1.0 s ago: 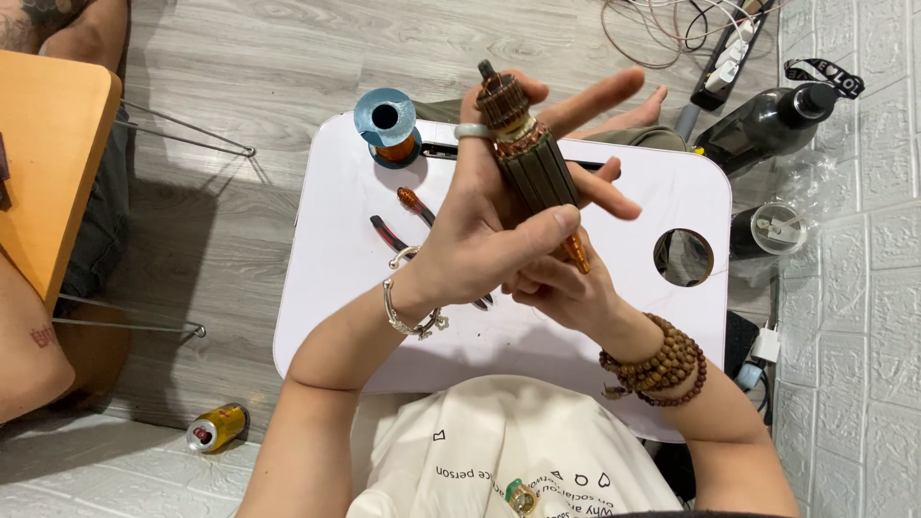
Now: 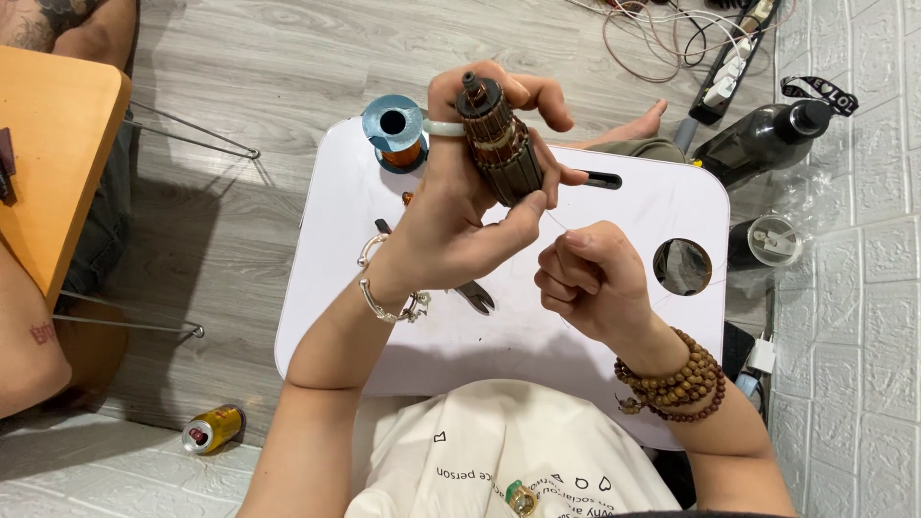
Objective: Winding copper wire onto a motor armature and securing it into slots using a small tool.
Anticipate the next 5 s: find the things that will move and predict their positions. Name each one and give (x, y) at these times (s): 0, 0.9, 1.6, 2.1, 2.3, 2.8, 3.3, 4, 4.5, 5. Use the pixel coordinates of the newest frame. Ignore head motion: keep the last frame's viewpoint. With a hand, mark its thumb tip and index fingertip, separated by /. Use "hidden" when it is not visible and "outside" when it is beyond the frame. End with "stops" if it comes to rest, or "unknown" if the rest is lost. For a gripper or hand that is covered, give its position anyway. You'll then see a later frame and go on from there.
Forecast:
motor armature with copper windings: (502, 155) (515, 161) (542, 182) (548, 182) (545, 180) (552, 183) (560, 200) (543, 181) (570, 201) (615, 200)
thin copper wire strand: (557, 222) (538, 243) (555, 229) (568, 220) (572, 217) (579, 221) (577, 222) (574, 224) (577, 253) (591, 251)
left hand: (537, 200)/(513, 86) (532, 218)/(520, 89) (559, 239)/(564, 116) (580, 226)/(561, 107) (576, 221)/(556, 86) (567, 234)/(570, 115) (573, 245)/(581, 125) (555, 231)/(558, 103) (577, 252)/(601, 128) (593, 225)/(632, 129)
right hand: (575, 239)/(606, 283) (543, 252)/(574, 290) (523, 271)/(538, 283) (524, 257)/(527, 254) (565, 226)/(565, 257) (566, 227)/(565, 239) (542, 263)/(543, 260) (593, 227)/(624, 262) (596, 231)/(635, 285) (605, 227)/(650, 280)

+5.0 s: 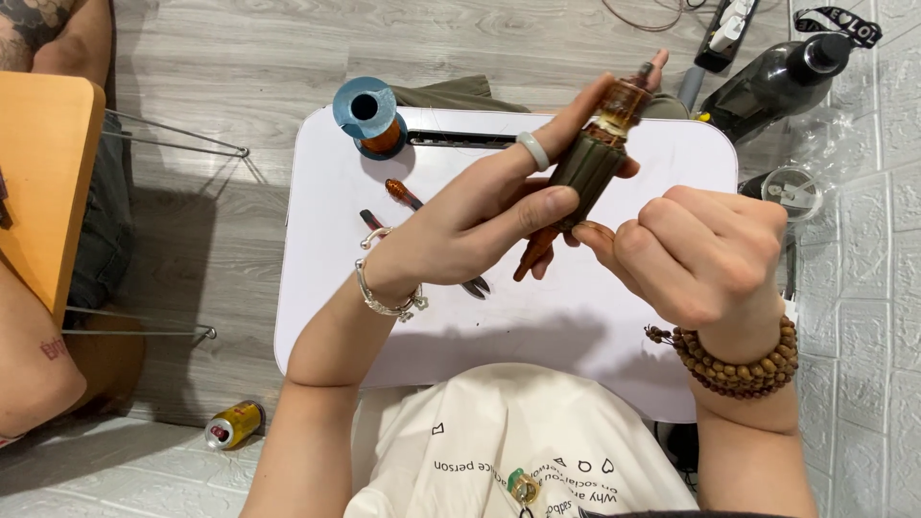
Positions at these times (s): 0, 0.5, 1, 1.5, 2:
motor armature with copper windings: (589, 168) (595, 180) (596, 186) stops
left hand: (567, 199)/(602, 85) (571, 199)/(626, 103) (567, 204)/(624, 116) (562, 223)/(626, 121) (549, 253)/(629, 121)
right hand: (587, 198)/(639, 252) (579, 212)/(644, 250) (597, 202)/(655, 253) (610, 190)/(662, 251) (613, 187)/(660, 249)

